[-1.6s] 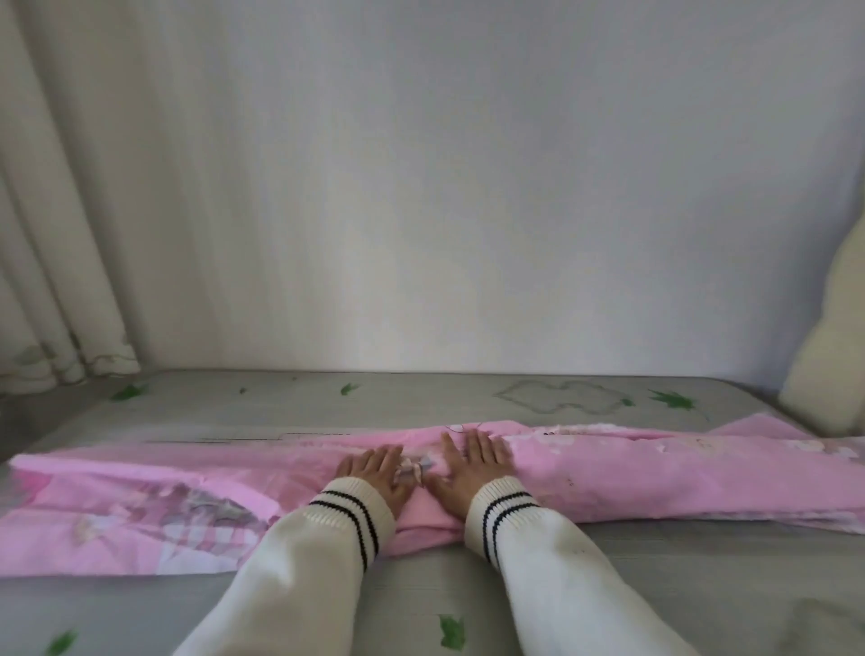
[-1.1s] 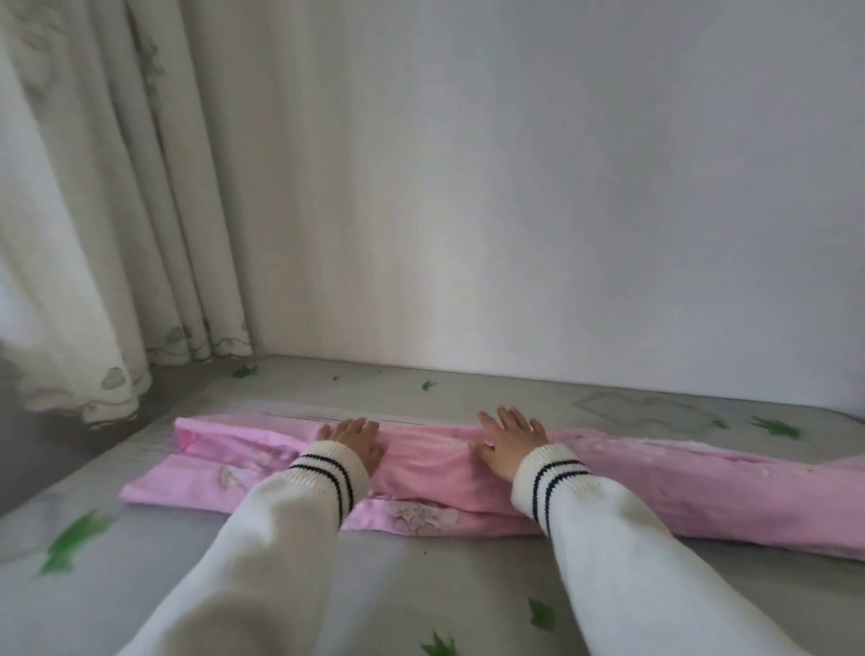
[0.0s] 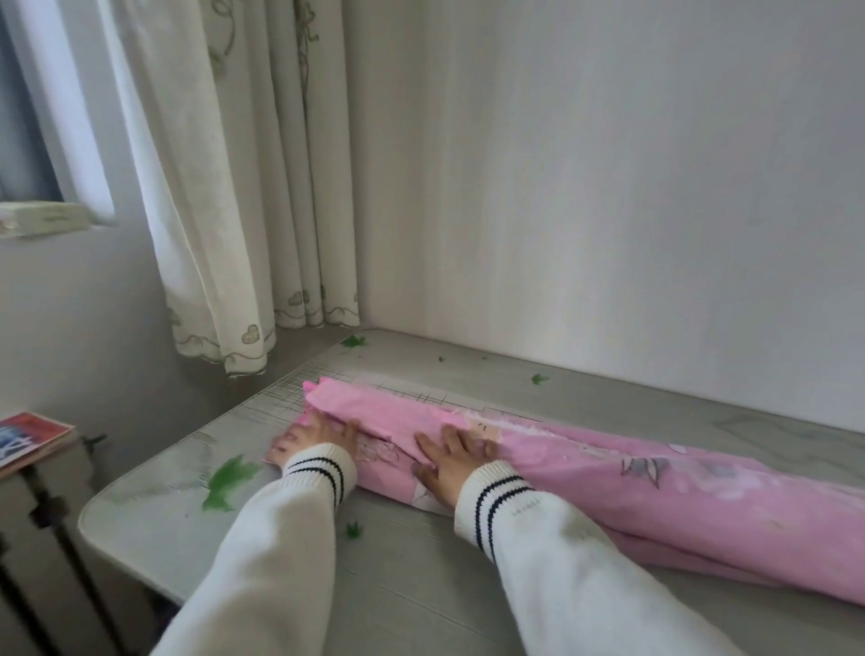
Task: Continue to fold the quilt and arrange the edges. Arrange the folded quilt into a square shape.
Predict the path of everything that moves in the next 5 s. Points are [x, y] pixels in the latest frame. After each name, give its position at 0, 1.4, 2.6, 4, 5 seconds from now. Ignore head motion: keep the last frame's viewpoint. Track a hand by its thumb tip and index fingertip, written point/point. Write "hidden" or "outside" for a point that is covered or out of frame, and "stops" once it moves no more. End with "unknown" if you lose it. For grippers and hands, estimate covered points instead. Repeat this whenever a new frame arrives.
pink patterned quilt: [568, 480] [643, 485] [817, 521] [788, 527] [808, 530]
left hand: [353, 418]/[306, 417] [465, 329]/[473, 349] [684, 511]/[702, 458] [575, 447]/[521, 418] [510, 437]/[505, 451]
right hand: [417, 461]/[419, 430] [477, 343]/[467, 323] [727, 417]/[723, 370] [680, 481]/[696, 457] [700, 503]/[694, 472]

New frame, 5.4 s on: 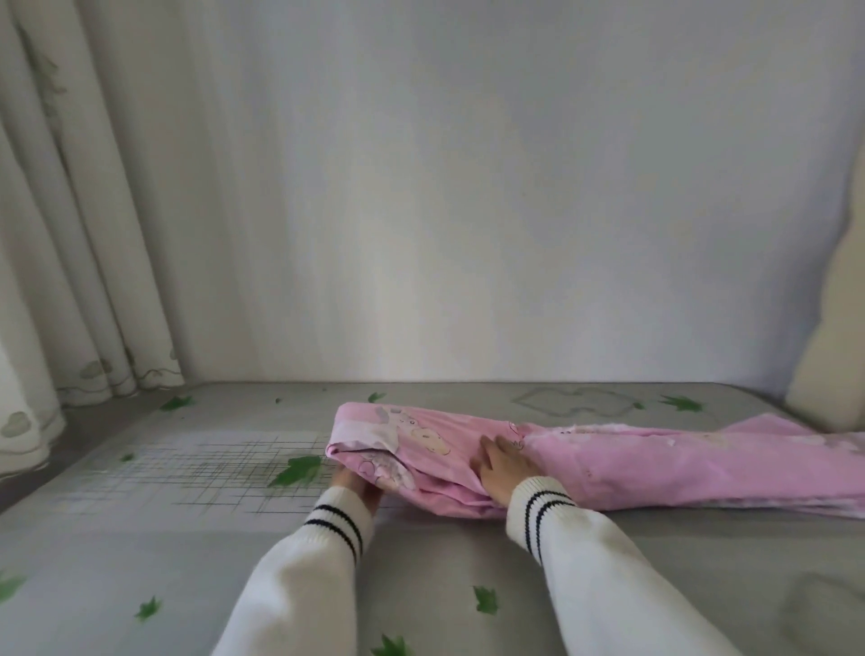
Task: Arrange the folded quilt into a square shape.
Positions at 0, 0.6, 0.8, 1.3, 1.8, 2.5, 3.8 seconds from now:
pink patterned quilt: [561, 464] [579, 462] [564, 465] [465, 472] [488, 470] [551, 466] [566, 466]
right hand: [474, 455]/[479, 438] [455, 449]/[464, 426] [430, 445]/[441, 426] [323, 438]/[344, 425] [333, 424]/[331, 402] [482, 406]/[481, 396] [490, 464]/[492, 432]

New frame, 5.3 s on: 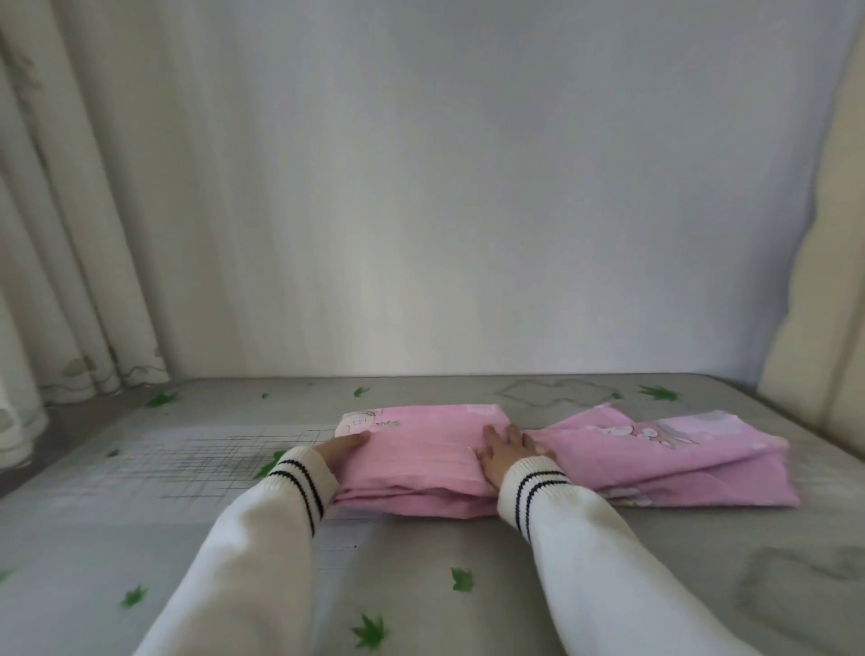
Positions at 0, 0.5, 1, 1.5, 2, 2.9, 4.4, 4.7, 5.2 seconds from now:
pink patterned quilt: [541, 446] [558, 449] [551, 448] [509, 444] [372, 444] [465, 415] [510, 469] [509, 467] [491, 459]
left hand: [372, 433]/[357, 460] [382, 417]/[392, 417] [399, 380]/[440, 398] [338, 337]/[379, 349] [289, 323]/[343, 334] [443, 358]/[449, 343] [424, 430]/[417, 426] [421, 425]/[409, 431] [398, 429]/[393, 444]
right hand: [479, 445]/[487, 427] [471, 434]/[478, 440] [463, 422]/[470, 411] [404, 392]/[419, 381] [350, 335]/[358, 357] [515, 323]/[469, 345] [579, 445]/[576, 454] [578, 438]/[580, 445] [554, 422]/[554, 414]

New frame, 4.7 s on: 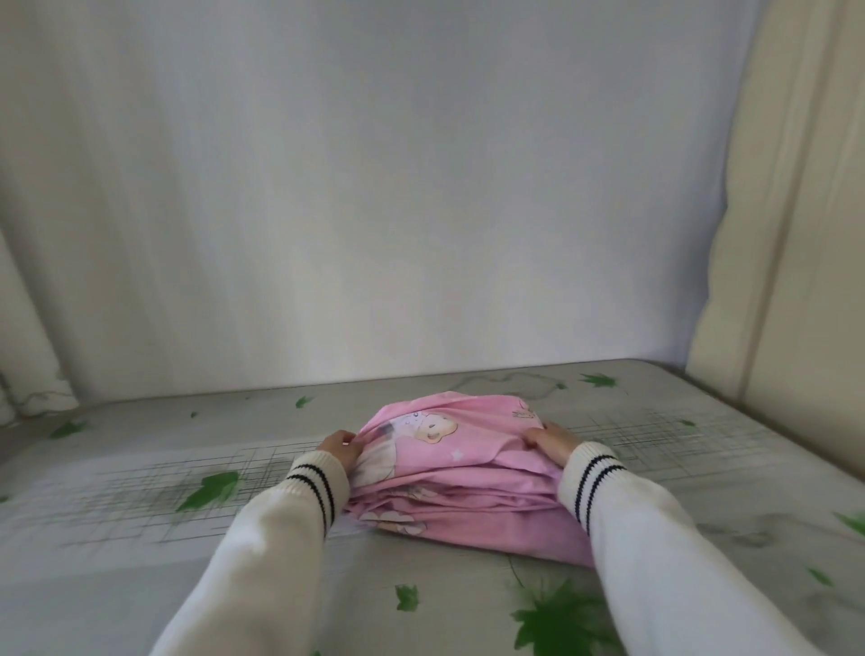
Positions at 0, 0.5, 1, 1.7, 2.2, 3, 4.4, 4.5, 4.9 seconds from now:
pink patterned quilt: [457, 469] [438, 463] [386, 459] [387, 459] [384, 456] [393, 468] stops
left hand: [363, 434]/[353, 442] [340, 441]/[336, 456] [288, 444]/[289, 450] [336, 450]/[316, 439] [327, 491]/[315, 427] [332, 469]/[331, 427] [279, 472]/[288, 477] [278, 481]/[285, 485] [280, 494]/[288, 489]
right hand: [522, 434]/[526, 439] [498, 419]/[499, 411] [456, 413]/[459, 402] [433, 450]/[445, 409] [467, 420]/[452, 394] [468, 423]/[466, 416] [497, 446]/[491, 451] [497, 451]/[494, 454] [502, 456]/[497, 465]

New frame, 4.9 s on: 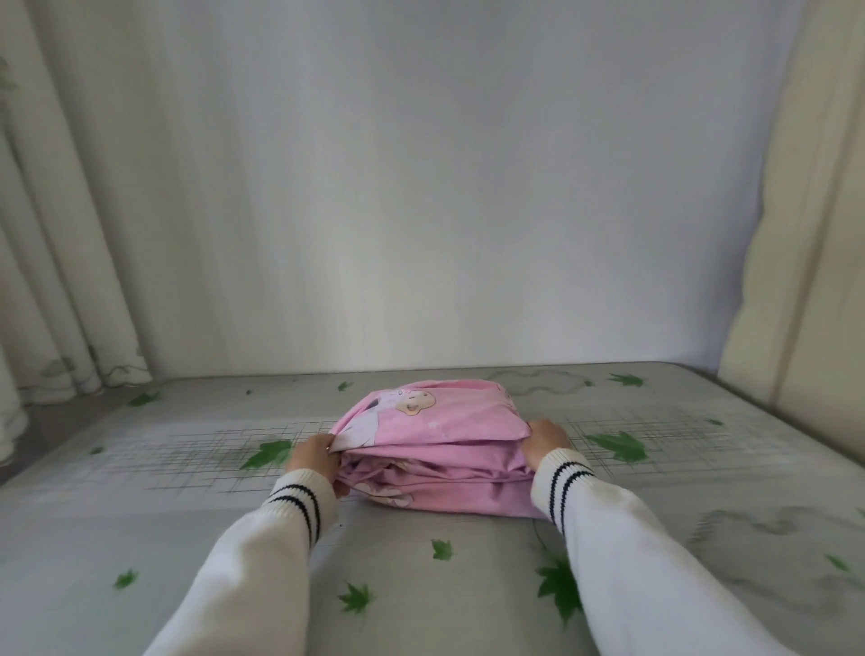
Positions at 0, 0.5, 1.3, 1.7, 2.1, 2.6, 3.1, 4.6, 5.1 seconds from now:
left hand: [331, 456]/[336, 454] [350, 455]/[331, 443] [383, 467]/[341, 449] [366, 481]/[344, 455] [367, 484]/[345, 456] [327, 490]/[339, 456] [342, 489]/[329, 456] [386, 455]/[382, 431] [368, 438]/[373, 433]
right hand: [530, 437]/[524, 446] [486, 469]/[496, 409] [510, 454]/[519, 453] [516, 455]/[515, 447] [521, 480]/[523, 480] [531, 469]/[518, 449] [518, 462]/[516, 475] [515, 398]/[515, 407] [492, 421]/[496, 438]

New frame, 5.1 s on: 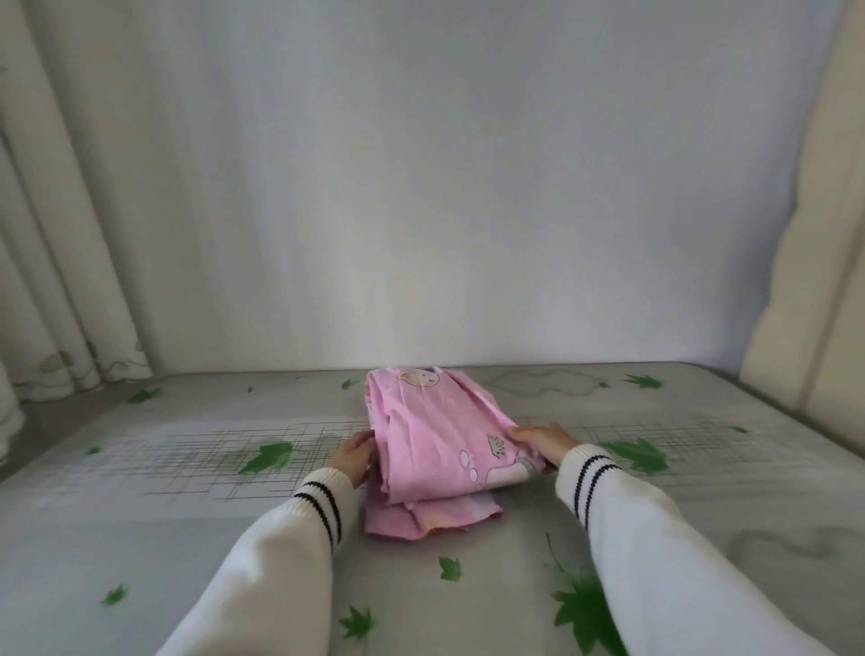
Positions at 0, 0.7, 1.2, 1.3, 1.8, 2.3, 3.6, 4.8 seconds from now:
pink patterned quilt: [439, 446] [404, 442] [408, 438] [410, 437] [409, 439] [401, 439] [418, 447] [421, 452]
left hand: [372, 444]/[377, 438] [332, 464]/[299, 439] [364, 490]/[350, 434] [348, 483]/[346, 427] [321, 472]/[335, 423] [314, 464]/[314, 428] [352, 444]/[340, 438] [334, 431]/[338, 451]
right hand: [504, 428]/[507, 446] [367, 541]/[341, 515] [410, 489]/[391, 468] [433, 479]/[415, 463] [510, 437]/[502, 417] [486, 420]/[485, 411] [511, 430]/[508, 420] [518, 410]/[514, 427]

